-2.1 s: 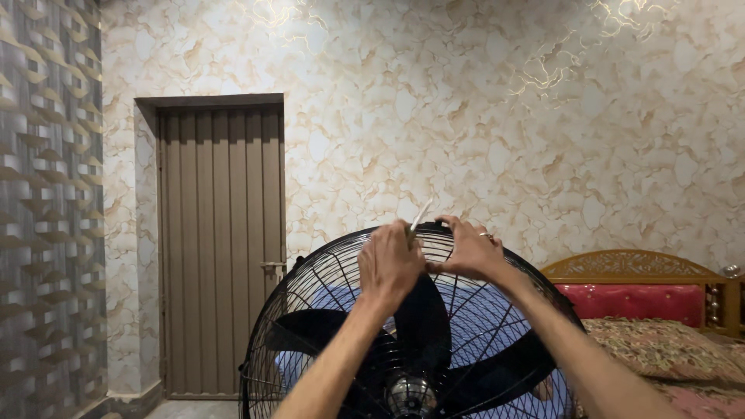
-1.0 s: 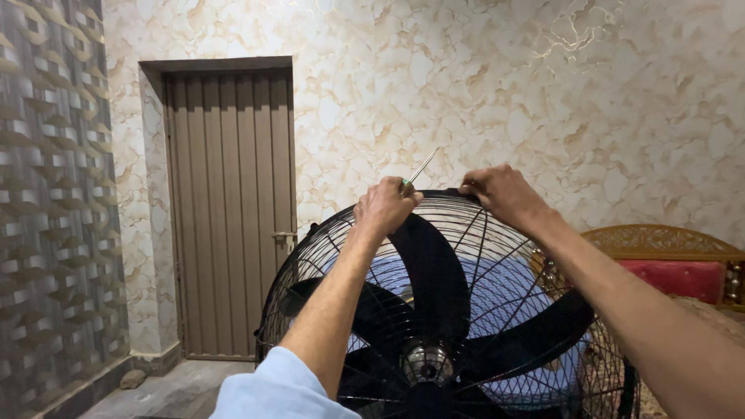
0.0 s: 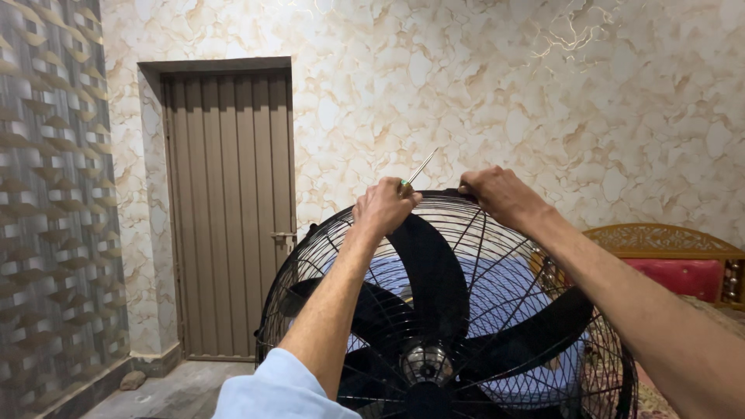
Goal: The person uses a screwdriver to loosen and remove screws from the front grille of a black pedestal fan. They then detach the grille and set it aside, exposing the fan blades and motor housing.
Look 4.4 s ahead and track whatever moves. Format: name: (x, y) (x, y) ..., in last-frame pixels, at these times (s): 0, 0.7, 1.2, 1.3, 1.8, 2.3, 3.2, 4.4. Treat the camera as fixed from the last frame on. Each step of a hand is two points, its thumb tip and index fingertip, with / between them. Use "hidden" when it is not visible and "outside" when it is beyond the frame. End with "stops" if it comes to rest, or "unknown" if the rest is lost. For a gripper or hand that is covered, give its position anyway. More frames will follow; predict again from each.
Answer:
green-handled screwdriver: (410, 182) (410, 181) (412, 181) (410, 181) (412, 180) (410, 181) (464, 168) (471, 172)
left hand: (419, 196)/(407, 197) (420, 196)/(407, 197) (421, 197)/(407, 196) (421, 196)/(408, 194) (422, 196)/(408, 195) (420, 197)/(407, 196) (461, 183)/(456, 180) (459, 188)/(461, 183)
right hand: (463, 187)/(472, 193) (463, 189)/(467, 190) (468, 183)/(471, 189) (472, 182)/(470, 187) (462, 190)/(469, 192) (463, 187)/(472, 190) (473, 196)/(476, 208) (469, 193)/(472, 200)

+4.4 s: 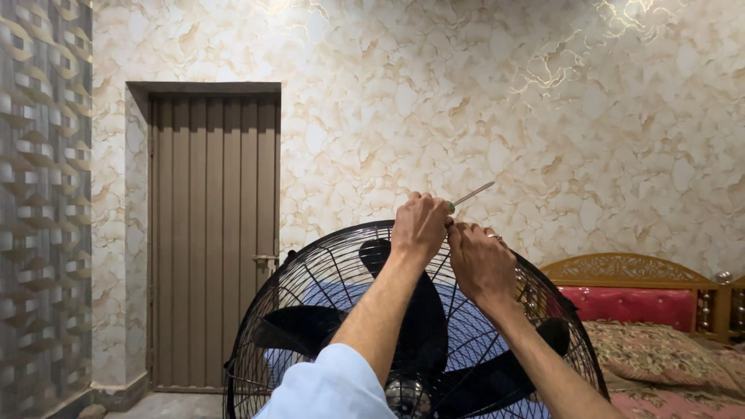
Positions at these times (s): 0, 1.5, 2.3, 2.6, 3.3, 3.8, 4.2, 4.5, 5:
green-handled screwdriver: (456, 204) (456, 201) (460, 203) (460, 202) (455, 201) (436, 192) (428, 206) (430, 208) (434, 211)
black pedestal fan: (411, 375) (411, 359) (413, 364) stops
left hand: (445, 219)/(447, 215) (440, 218)/(442, 203) (442, 215)/(442, 210) (447, 221)/(447, 204) (441, 214)/(444, 211) (441, 210)/(431, 207) (429, 217)/(413, 206) (427, 210)/(424, 207) (434, 220)/(428, 216)
right hand: (454, 226)/(458, 232) (453, 228)/(457, 226) (454, 230)/(459, 227) (457, 230)/(462, 232) (456, 229)/(460, 227) (455, 230)/(465, 220) stops

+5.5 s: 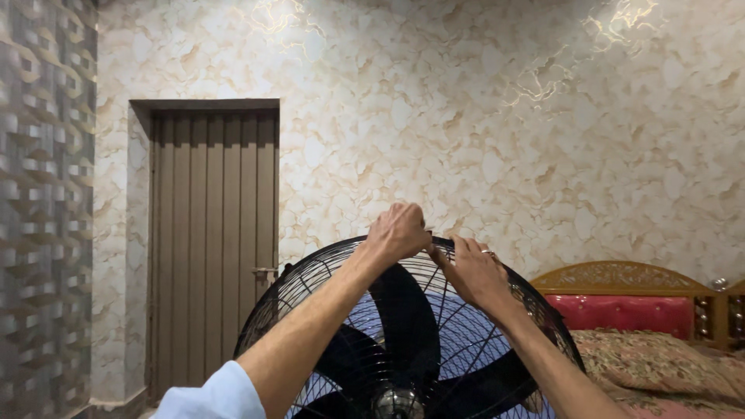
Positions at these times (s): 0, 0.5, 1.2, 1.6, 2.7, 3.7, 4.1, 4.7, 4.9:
left hand: (426, 240)/(419, 230) (433, 248)/(417, 235) (427, 248)/(418, 238) (422, 251)/(416, 241) (440, 250)/(420, 242) (431, 246)/(418, 243) (427, 249)/(418, 243) (430, 237)/(421, 228) (427, 236)/(420, 224)

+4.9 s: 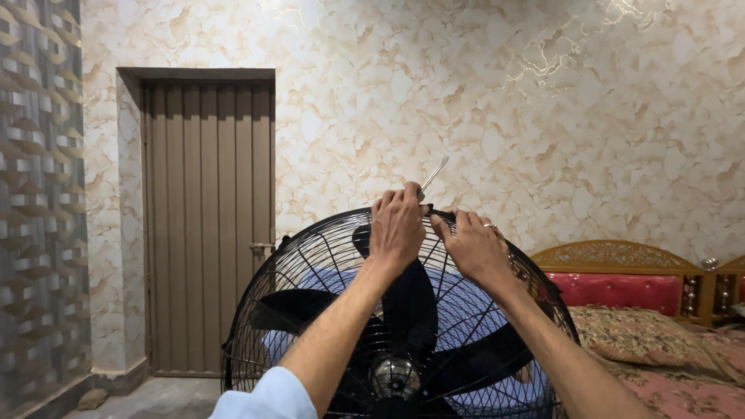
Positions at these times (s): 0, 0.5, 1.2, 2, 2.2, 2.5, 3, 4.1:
green-handled screwdriver: (423, 190) (421, 191) (402, 189) (366, 179) (379, 179) (425, 189) (387, 197) (381, 205)
black pedestal fan: (397, 361) (398, 362) (394, 361) (394, 354) (400, 352) (395, 358) (396, 355) (381, 356)
left hand: (424, 208)/(417, 196) (423, 208)/(414, 197) (409, 201)/(396, 192) (369, 186)/(365, 184) (387, 184)/(377, 181) (430, 192)/(416, 192) (393, 205)/(382, 195) (368, 218)/(371, 204)
right hand: (434, 222)/(450, 213) (434, 221)/(450, 212) (420, 220)/(448, 214) (421, 247)/(428, 217) (432, 245)/(436, 218) (422, 246)/(420, 227) (365, 247)/(394, 225) (333, 263)/(370, 235)

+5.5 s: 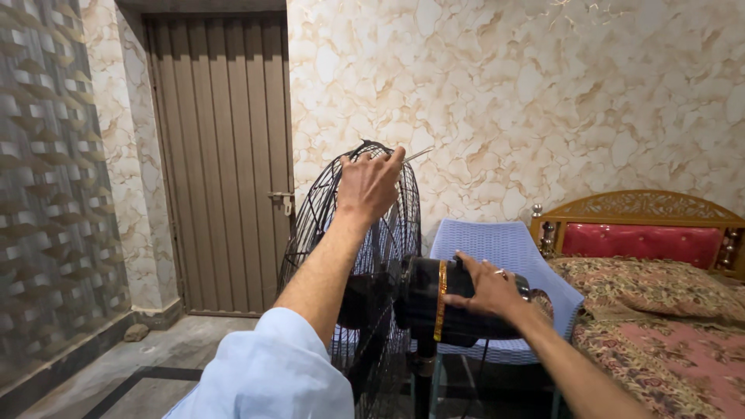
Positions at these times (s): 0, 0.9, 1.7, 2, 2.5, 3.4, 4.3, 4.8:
green-handled screwdriver: (406, 159) (400, 157) (478, 231) (472, 252) (461, 252) (458, 245) (457, 244) (452, 243)
left hand: (378, 174)/(394, 155) (383, 171)/(386, 160) (477, 234)/(472, 226) (475, 265)/(465, 256) (466, 265)/(460, 248) (462, 255)/(460, 251) (461, 255)/(461, 254) (457, 253)/(457, 249)
right hand: (444, 300)/(461, 250) (441, 312)/(461, 255) (442, 307)/(463, 265) (446, 308)/(453, 274) (431, 307)/(456, 263) (418, 303)/(453, 256) (436, 299)/(456, 268) (436, 297)/(455, 265)

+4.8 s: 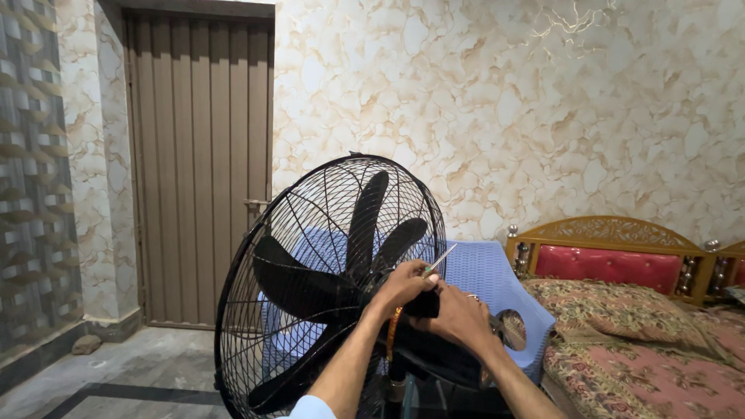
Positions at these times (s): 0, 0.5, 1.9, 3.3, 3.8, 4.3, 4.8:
green-handled screwdriver: (431, 268) (406, 275) (388, 397) (398, 384) (391, 378) stops
left hand: (436, 278)/(436, 273) (416, 279)/(408, 267) (395, 402)/(384, 394) (396, 390)/(392, 387) (391, 383)/(385, 381) stops
right hand: (412, 324)/(433, 291) (411, 323)/(428, 273) (403, 339)/(422, 271) (397, 346)/(411, 285) (414, 362)/(398, 335) (418, 356)/(391, 316) (423, 363)/(399, 315)

